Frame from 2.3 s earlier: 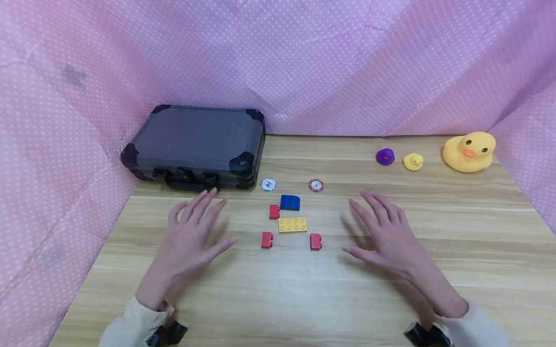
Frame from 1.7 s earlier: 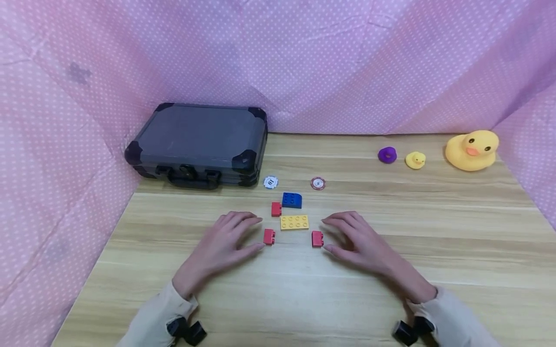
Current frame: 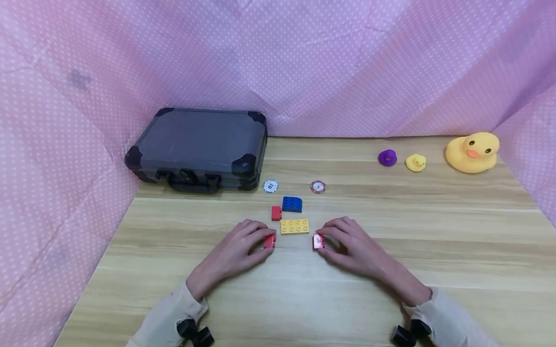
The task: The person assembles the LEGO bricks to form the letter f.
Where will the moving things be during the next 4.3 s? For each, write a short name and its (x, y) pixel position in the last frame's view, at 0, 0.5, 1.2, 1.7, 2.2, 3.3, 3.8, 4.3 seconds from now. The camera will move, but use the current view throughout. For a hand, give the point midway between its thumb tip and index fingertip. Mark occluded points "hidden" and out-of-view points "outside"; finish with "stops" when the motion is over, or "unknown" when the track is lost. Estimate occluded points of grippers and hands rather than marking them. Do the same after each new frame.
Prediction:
small red LEGO brick: (269, 241) (273, 243) (279, 244) (282, 244) (287, 243) stops
small red LEGO brick: (318, 242) (317, 240) (316, 240) (313, 240) (313, 241) (308, 243) (302, 243) (298, 243)
left hand: (272, 244) (275, 246) (281, 248) (283, 248) stops
right hand: (318, 246) (316, 245) (315, 243) (313, 243) (312, 244) (307, 246) (301, 247) (296, 247)

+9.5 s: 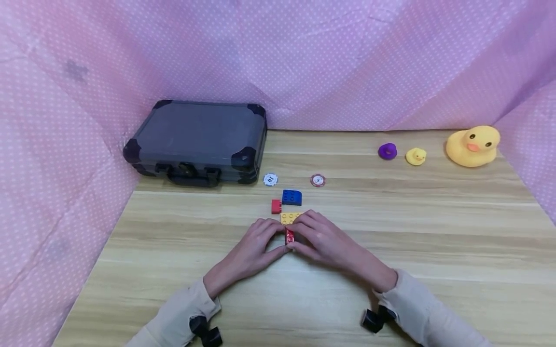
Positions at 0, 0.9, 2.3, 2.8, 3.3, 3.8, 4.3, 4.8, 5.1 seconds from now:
long yellow LEGO brick: (293, 218) (293, 218) (296, 220) (300, 218) (302, 222) (298, 229) (295, 231) stops
right hand: (285, 242) (295, 235) (297, 224) (301, 223) (304, 227) (300, 234) (297, 237) stops

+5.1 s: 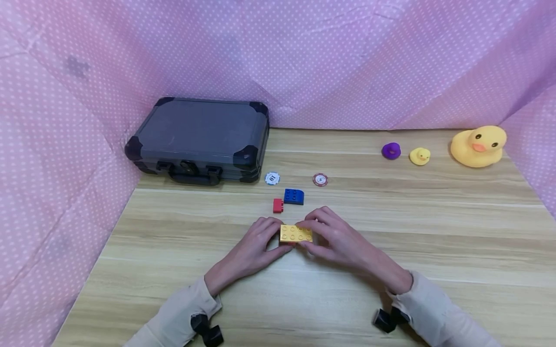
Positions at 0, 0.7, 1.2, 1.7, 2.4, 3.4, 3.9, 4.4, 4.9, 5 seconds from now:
right hand: (297, 239) (297, 239) (297, 240) (296, 241) (297, 218) (286, 210) (283, 210) stops

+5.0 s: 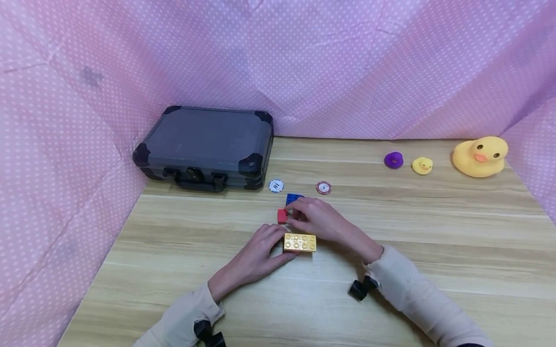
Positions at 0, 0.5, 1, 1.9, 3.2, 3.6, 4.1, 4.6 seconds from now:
small red LEGO brick: (282, 216) (282, 217) (283, 218) (298, 216) (301, 235) stops
right hand: (284, 218) (284, 218) (284, 219) (299, 219) (300, 239) (298, 241) stops

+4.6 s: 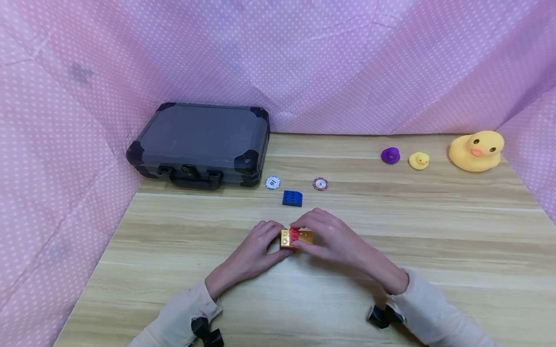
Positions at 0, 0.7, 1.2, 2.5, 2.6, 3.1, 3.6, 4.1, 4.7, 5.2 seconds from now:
right hand: (290, 240) (290, 240) (289, 241) (288, 241) (287, 241) (293, 231) (297, 209) (294, 200) stops

